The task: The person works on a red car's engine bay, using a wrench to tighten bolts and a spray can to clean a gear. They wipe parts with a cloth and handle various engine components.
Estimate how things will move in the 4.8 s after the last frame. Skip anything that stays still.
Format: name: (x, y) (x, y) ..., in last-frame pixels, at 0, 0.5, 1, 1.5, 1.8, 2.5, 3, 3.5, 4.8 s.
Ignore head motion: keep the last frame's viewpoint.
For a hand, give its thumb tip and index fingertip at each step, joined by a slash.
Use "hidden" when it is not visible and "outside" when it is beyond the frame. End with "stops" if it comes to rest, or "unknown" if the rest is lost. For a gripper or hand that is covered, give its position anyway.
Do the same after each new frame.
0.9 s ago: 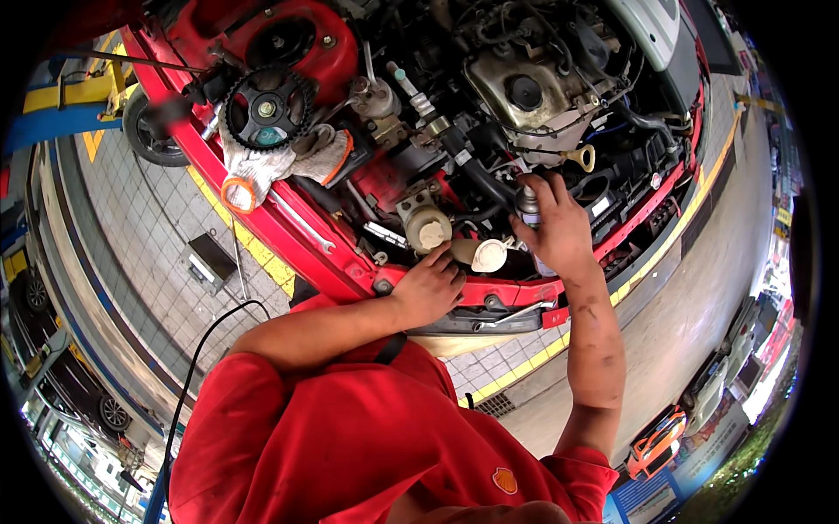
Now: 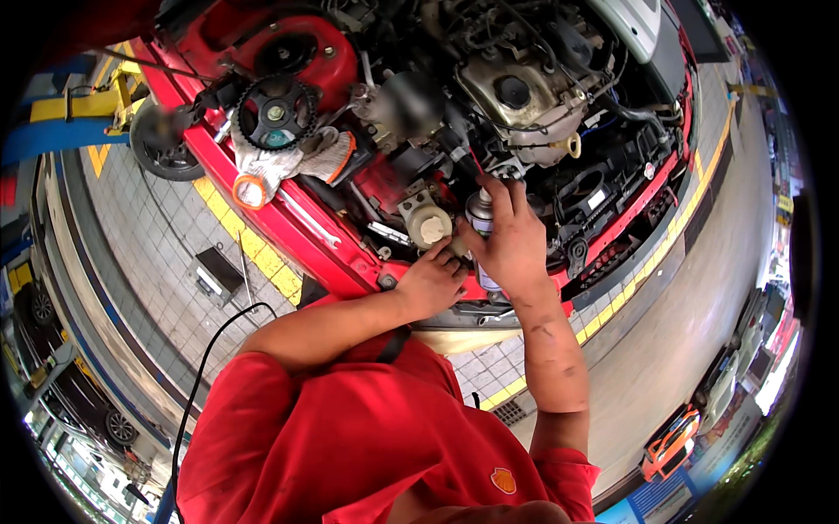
aerosol spray can with red straw: (485, 238) (448, 205) (447, 196) (452, 194) stops
right hand: (467, 219)/(485, 178) (430, 176)/(451, 135) (431, 165)/(453, 126) (437, 162)/(459, 124) stops

